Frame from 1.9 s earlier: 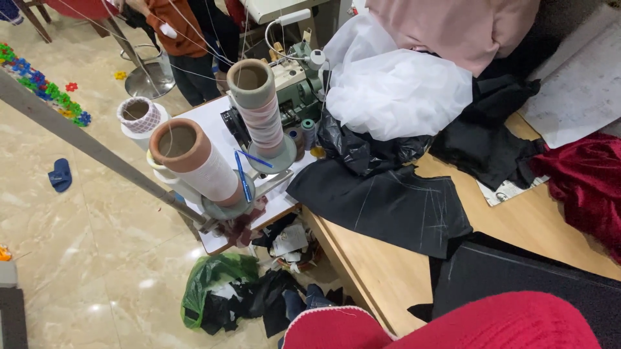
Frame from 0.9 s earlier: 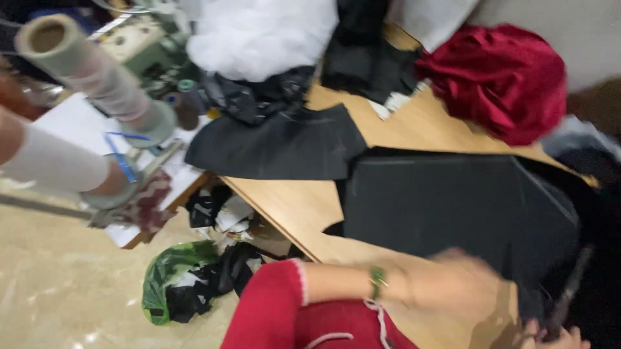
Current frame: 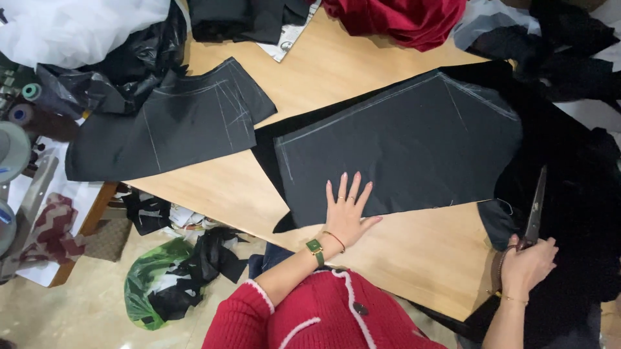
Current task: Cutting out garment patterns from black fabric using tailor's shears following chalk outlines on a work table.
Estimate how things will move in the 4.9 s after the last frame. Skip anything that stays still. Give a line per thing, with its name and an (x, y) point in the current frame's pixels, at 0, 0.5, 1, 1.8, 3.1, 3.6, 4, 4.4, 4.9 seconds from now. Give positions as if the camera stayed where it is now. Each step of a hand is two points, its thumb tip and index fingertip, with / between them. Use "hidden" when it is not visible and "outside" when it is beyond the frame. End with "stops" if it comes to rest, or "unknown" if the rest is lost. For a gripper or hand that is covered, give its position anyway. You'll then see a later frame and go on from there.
large tailor's shears with brown handles: (532, 231) (534, 229) (511, 223) (453, 236) (300, 279) (303, 274) (307, 274) (308, 273) (306, 269)
left hand: (382, 218)/(372, 182) (331, 182)/(317, 155) (306, 175)/(292, 151) (270, 163)/(257, 139) (281, 227)/(283, 221) (280, 224)/(281, 222) (279, 224)/(281, 221) (274, 207)/(272, 203) (276, 208)/(273, 207)
right hand: (516, 239)/(530, 244) (517, 237)/(529, 245) (496, 233)/(514, 234) (434, 251)/(453, 246) (312, 295)/(293, 291) (306, 280)/(293, 286) (306, 278)/(301, 268) stops

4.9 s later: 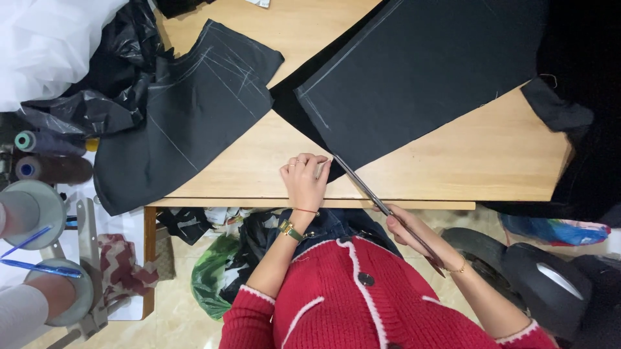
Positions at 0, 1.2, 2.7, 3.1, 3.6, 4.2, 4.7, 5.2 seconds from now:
large tailor's shears with brown handles: (383, 207) (368, 200) (351, 179) (343, 165) (339, 161) (334, 152) (333, 148) (329, 141)
left hand: (328, 163)/(325, 162) (328, 160)/(326, 159) (323, 155)/(321, 155) (324, 155)/(321, 155) (296, 129)/(300, 104) (287, 117)/(289, 97) (282, 111)/(279, 90) (286, 112)/(276, 90)
right hand: (388, 213)/(374, 209) (379, 200)/(359, 210) (350, 178)/(344, 196) (341, 153)/(334, 174) (339, 156)/(335, 174) (337, 145)/(331, 166) (332, 142)/(326, 161) (327, 133)/(324, 152)

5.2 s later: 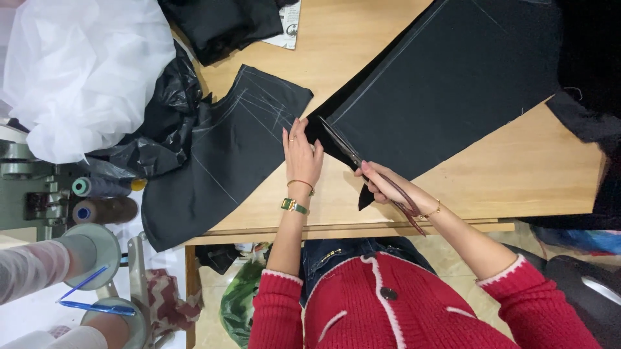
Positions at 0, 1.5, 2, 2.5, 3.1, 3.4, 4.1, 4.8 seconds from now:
large tailor's shears with brown handles: (364, 167) (407, 205) (415, 185) (429, 179) (432, 171) (438, 168) (437, 167) (455, 170)
left hand: (317, 142)/(308, 122) (323, 145)/(313, 132) (358, 179)/(334, 154) (337, 172)/(330, 154) (406, 271)/(387, 264) (409, 269)/(395, 266) (408, 250)/(404, 259) (420, 248)/(407, 268)
right hand: (363, 161)/(358, 178) (418, 218)/(396, 215) (430, 190)/(405, 195) (444, 183)/(418, 191) (444, 174)/(418, 182) (451, 171)/(425, 177) (450, 171)/(426, 176) (467, 174)/(440, 176)

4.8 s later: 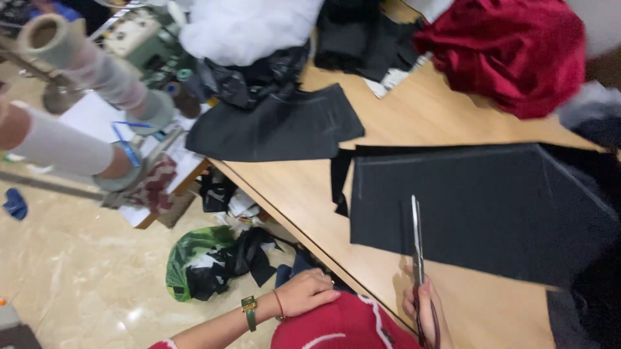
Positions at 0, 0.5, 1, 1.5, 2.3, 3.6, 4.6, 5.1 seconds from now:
large tailor's shears with brown handles: (419, 271) (439, 294) (494, 324) outside (586, 342) outside outside outside
left hand: (339, 294)/(319, 302) (361, 267)/(361, 266) (393, 259)/(400, 229) (427, 264)/(440, 238) (414, 218)/(413, 190) (587, 262)/(610, 241) (519, 291)/(532, 289) (534, 296)/(543, 290)
right hand: (425, 280)/(406, 268) (444, 302)/(423, 286) (500, 333)/(475, 308) outside (566, 335)/outside outside outside outside

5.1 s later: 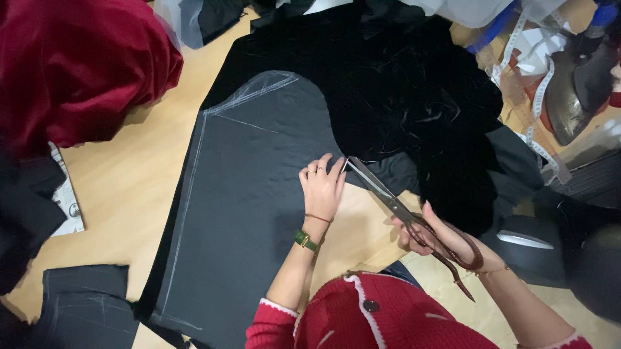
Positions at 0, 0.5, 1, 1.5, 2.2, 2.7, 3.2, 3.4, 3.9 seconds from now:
large tailor's shears with brown handles: (403, 212) (395, 209) (389, 205) (385, 204) (371, 201) (362, 200) (355, 195) (349, 189) (345, 186)
left hand: (344, 171)/(342, 160) (344, 170)/(343, 158) (343, 170)/(344, 159) (341, 170)/(343, 160) (336, 168)/(333, 160) (333, 167)/(331, 165) stops
right hand: (421, 199)/(391, 228) (407, 198)/(386, 230) (394, 206)/(385, 232) (388, 206)/(378, 212) (373, 205)/(366, 220) (361, 200)/(359, 217) (356, 197)/(348, 209) (349, 190)/(340, 206) (347, 190)/(336, 197)

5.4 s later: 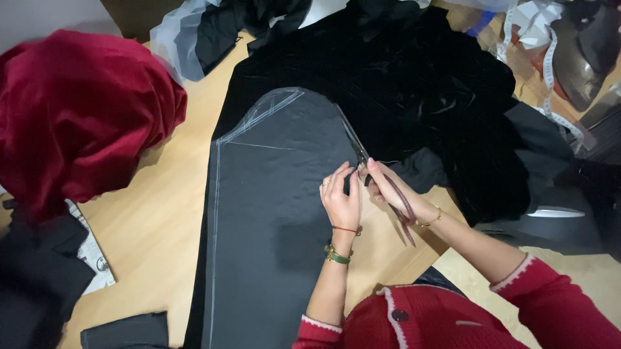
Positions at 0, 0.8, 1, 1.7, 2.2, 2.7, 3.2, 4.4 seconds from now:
large tailor's shears with brown handles: (368, 164) (376, 146) (378, 140) (382, 118) (383, 106) (375, 96) (367, 85) (355, 68)
left hand: (354, 173)/(353, 170) (355, 173)/(355, 170) (355, 173)/(356, 171) (358, 173)/(357, 170) (359, 171)/(358, 168) (360, 169)/(358, 168) (361, 169)/(359, 169) (351, 175)/(340, 168)
right hand: (367, 160)/(360, 178) (374, 141)/(372, 162) (376, 133)/(375, 155) (379, 109)/(383, 135) (381, 98)/(383, 122) (372, 95)/(375, 109) (365, 85)/(375, 94) (353, 78)/(370, 76)

